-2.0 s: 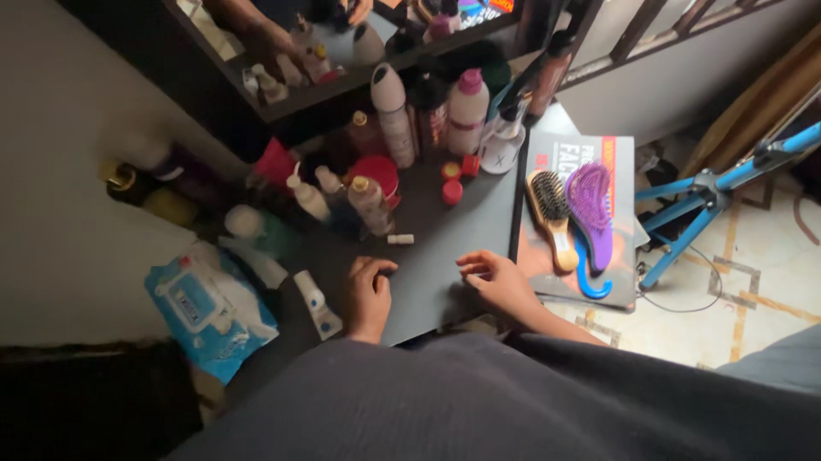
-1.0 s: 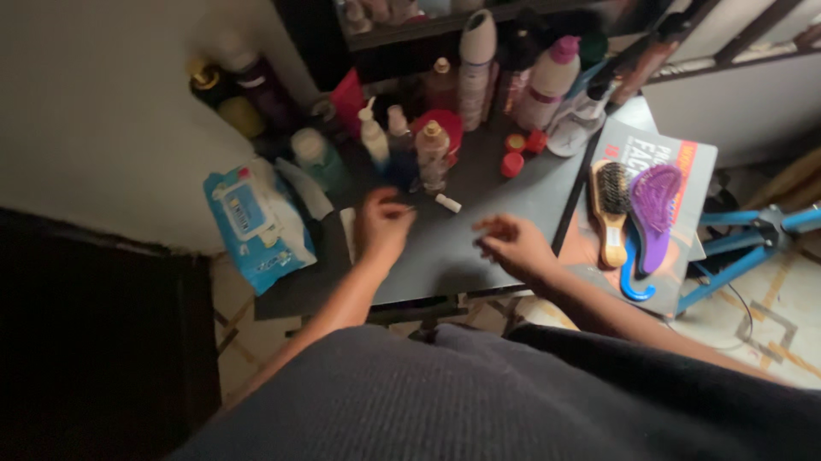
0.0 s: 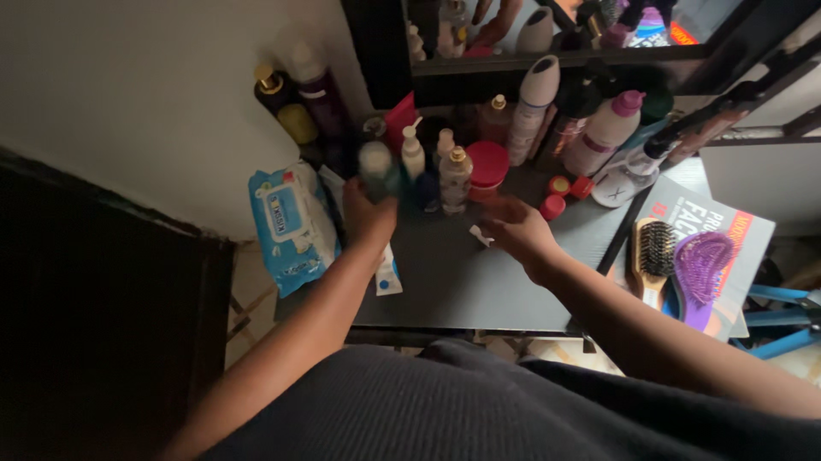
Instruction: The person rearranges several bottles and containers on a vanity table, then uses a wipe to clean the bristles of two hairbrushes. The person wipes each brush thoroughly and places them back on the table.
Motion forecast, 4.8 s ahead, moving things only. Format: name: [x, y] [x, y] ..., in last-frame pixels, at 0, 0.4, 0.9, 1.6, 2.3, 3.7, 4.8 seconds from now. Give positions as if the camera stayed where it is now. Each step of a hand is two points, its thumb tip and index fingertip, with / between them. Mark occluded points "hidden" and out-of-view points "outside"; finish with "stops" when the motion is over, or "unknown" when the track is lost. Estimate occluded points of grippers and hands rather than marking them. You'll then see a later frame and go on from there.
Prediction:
small white lip balm stick: [481, 234] [481, 234] [481, 234] [508, 231] [489, 233] [509, 220] [505, 238]
small jar with pink-red lid: [552, 206] [552, 206] [552, 206] [556, 211] [513, 178] stops
small red jar with yellow top: [558, 186] [558, 186] [558, 186] [558, 186] [565, 185] [556, 169] [543, 159]
small red jar: [581, 188] [581, 188] [581, 188] hidden hidden [532, 193] [539, 172]
left hand: [392, 197]/[366, 177] [385, 204]/[365, 173] [374, 260]/[375, 237] [516, 244]/[521, 229] [495, 248]/[499, 227] [518, 241]/[522, 219] [514, 237]/[509, 231]
right hand: [486, 223]/[486, 205] [506, 242]/[504, 228] [523, 276]/[513, 266] [575, 224]/[575, 193] [566, 192]/[569, 179] [550, 205]/[561, 188] [558, 163]/[559, 151]

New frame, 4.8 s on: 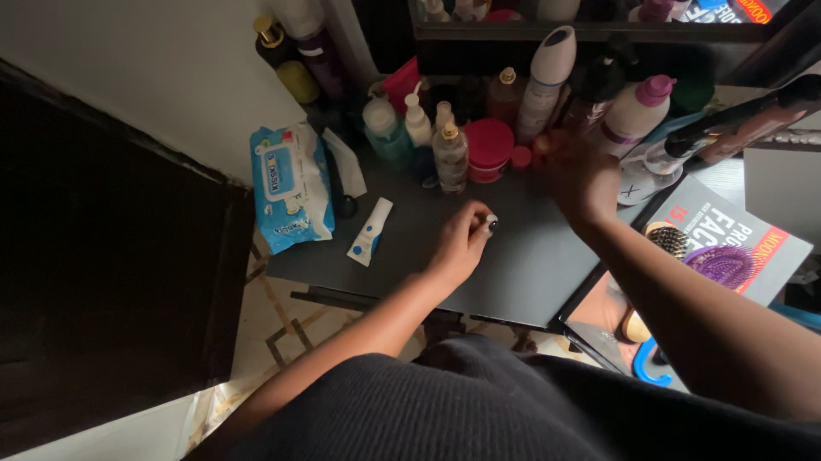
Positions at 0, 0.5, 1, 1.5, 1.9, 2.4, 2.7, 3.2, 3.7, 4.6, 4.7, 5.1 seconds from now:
wooden hairbrush with black bristles: [655, 269] [655, 269] [655, 269] [655, 269] [655, 269] [655, 269] [655, 269] [655, 269] [655, 269] [673, 320] [670, 319] [661, 313]
purple hairbrush: [717, 269] [717, 269] [717, 269] [717, 269] [717, 269] [717, 269] [717, 269] [717, 269] [721, 317] [733, 336] stops
white wipe: [345, 163] [345, 163] [345, 163] [345, 163] [345, 163] [345, 163] [345, 163] [345, 163] [345, 163] [338, 169] [339, 169] [344, 201]
white tube with blue markings: [371, 232] [371, 232] [371, 232] [371, 232] [365, 229] [377, 216] [383, 183] [393, 183] [390, 196] stops
small white lip balm stick: [491, 224] [498, 208] [520, 152] hidden hidden hidden hidden hidden hidden hidden hidden hidden
left hand: [491, 225]/[487, 217] [498, 211]/[491, 200] [446, 259]/[450, 244] [363, 253]/[365, 242] [353, 245]/[339, 227] [364, 226]/[355, 231] [379, 173]/[371, 176] [381, 180]/[371, 171] [367, 206]/[366, 197] [365, 200]/[353, 192] [364, 196]/[355, 190] [359, 213]/[355, 219]
right hand: [544, 149]/[547, 136] [497, 225]/[496, 195] [520, 164]/[532, 138] [500, 151]/[491, 139] [498, 141]/[488, 124] [578, 205]/[580, 188] [645, 270]/[650, 250] [730, 340]/[780, 324] [685, 336]/[770, 310] [657, 333]/[685, 334] [646, 333]/[678, 339] [626, 315]/[639, 337]

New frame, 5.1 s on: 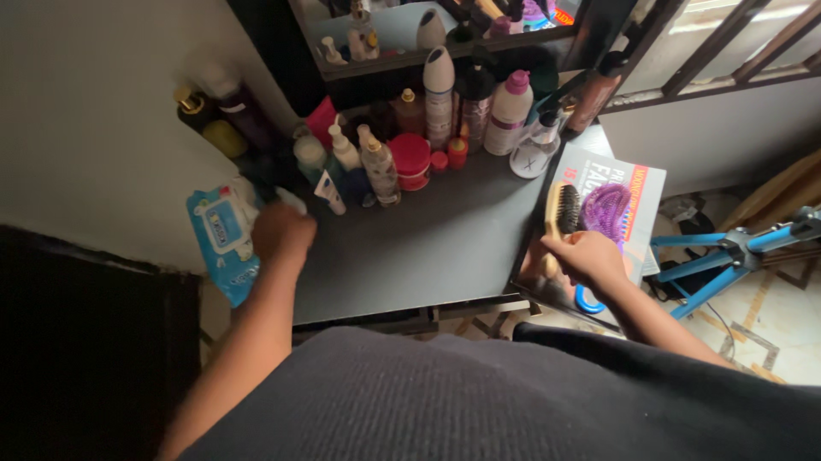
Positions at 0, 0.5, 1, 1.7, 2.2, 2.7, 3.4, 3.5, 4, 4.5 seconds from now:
wooden hairbrush with black bristles: [561, 224] [482, 233] [401, 264] [437, 248] [495, 244] [502, 243] [491, 237] [491, 237] [484, 230] [496, 237]
white wipe: [291, 201] [355, 266] [355, 266] [541, 193] [539, 179] [561, 209] [638, 167] [588, 179] [719, 122] [609, 237]
left hand: [306, 223]/[303, 231] [418, 230]/[413, 229] [347, 204]/[408, 203] [397, 167]/[462, 182] [474, 163]/[518, 197] [481, 162]/[531, 183] [472, 158]/[524, 183] [476, 157]/[524, 186] [460, 143]/[521, 157] [507, 147]/[553, 198]
right hand: [544, 243]/[560, 259] [505, 254]/[502, 262] [416, 235]/[419, 228] [541, 147]/[551, 157] [554, 179]/[555, 167] [549, 209]/[548, 196] [630, 134]/[633, 124] [582, 162]/[589, 148] [748, 109]/[760, 82] [549, 214]/[537, 149]

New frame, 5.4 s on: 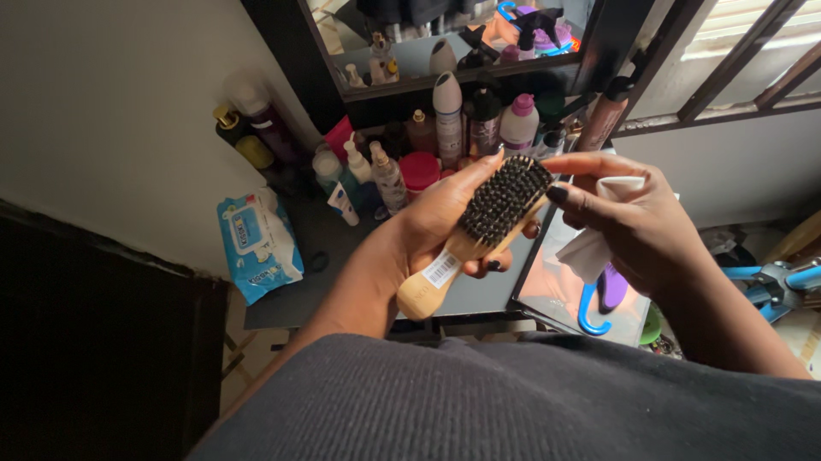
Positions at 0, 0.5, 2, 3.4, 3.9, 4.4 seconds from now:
wooden hairbrush with black bristles: [477, 233] [490, 246] [405, 253] stops
purple hairbrush: [612, 284] [612, 284] [559, 222] [515, 194] [523, 189] [524, 179]
white wipe: [598, 230] [570, 239] hidden [545, 247] [565, 239] [559, 238]
left hand: [490, 152]/[537, 191] [501, 166]/[525, 199] [449, 216]/[444, 214] [497, 149]/[520, 129] [505, 146]/[525, 119] [512, 138]/[535, 112]
right hand: [564, 192]/[551, 165] [530, 201]/[537, 163] [575, 260]/[569, 269] [547, 213]/[533, 200] [570, 204]/[550, 190] [569, 204]/[542, 192]

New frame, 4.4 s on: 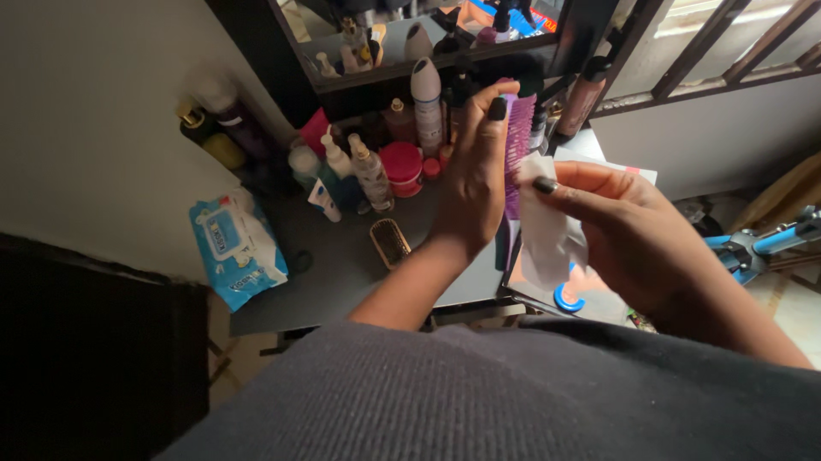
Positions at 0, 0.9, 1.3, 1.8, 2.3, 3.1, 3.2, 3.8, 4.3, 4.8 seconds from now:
purple hairbrush: [516, 166] [506, 164] [506, 141] [508, 185] [517, 218] [512, 184] [511, 185] [520, 202] [532, 224] [542, 239]
white wipe: [545, 224] [535, 225] [530, 210] [583, 155] [553, 141] [565, 143] [556, 143] [557, 143] [562, 128] [578, 138]
left hand: [494, 123]/[515, 95] [478, 125]/[501, 99] [490, 126]/[492, 96] [462, 130]/[492, 113] [461, 119]/[533, 110] [488, 143]/[490, 94] [500, 140]/[503, 100] [495, 133]/[512, 124] [510, 151]/[533, 158] [524, 158]/[558, 176]
right hand: [555, 188]/[526, 178] [544, 191]/[514, 179] [542, 175]/[511, 155] [615, 129]/[597, 96] [546, 157]/[560, 99] [561, 161]/[568, 130] [552, 155]/[568, 119] [545, 171]/[543, 140] [561, 152]/[589, 127] [573, 154]/[623, 140]

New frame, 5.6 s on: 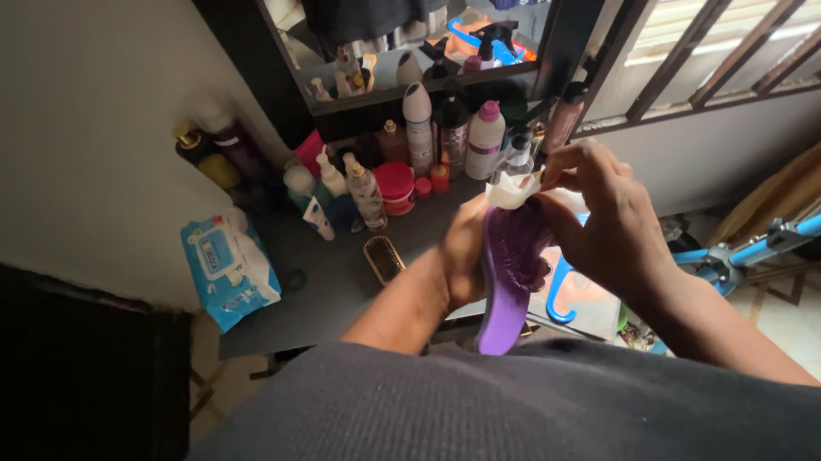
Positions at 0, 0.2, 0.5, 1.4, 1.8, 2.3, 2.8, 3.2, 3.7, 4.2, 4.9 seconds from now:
purple hairbrush: [509, 266] [499, 272] [497, 268] [488, 255] [461, 249] [472, 247] [463, 274] [450, 291] [437, 303] [433, 307] [444, 308]
white wipe: [513, 190] [486, 204] [486, 207] [494, 212] [574, 138] [480, 172] [458, 211] [428, 235] [410, 253] [412, 268] [417, 301]
left hand: [512, 191]/[548, 214] [519, 183]/[552, 214] [504, 193]/[541, 206] [490, 171]/[535, 203] [448, 171]/[509, 186] [451, 166]/[507, 180] [448, 210]/[486, 222] [432, 239]/[465, 248] [418, 242]/[447, 251] [417, 253]/[442, 259] [430, 256]/[449, 260]
right hand: [531, 200]/[546, 166] [522, 219]/[532, 186] [514, 221]/[525, 202] [521, 217]/[532, 192] [612, 134]/[626, 97] [497, 194]/[494, 176] [479, 227]/[467, 215] [456, 246]/[438, 234] [435, 264]/[420, 256] [433, 275]/[419, 268] [437, 295]/[422, 286]

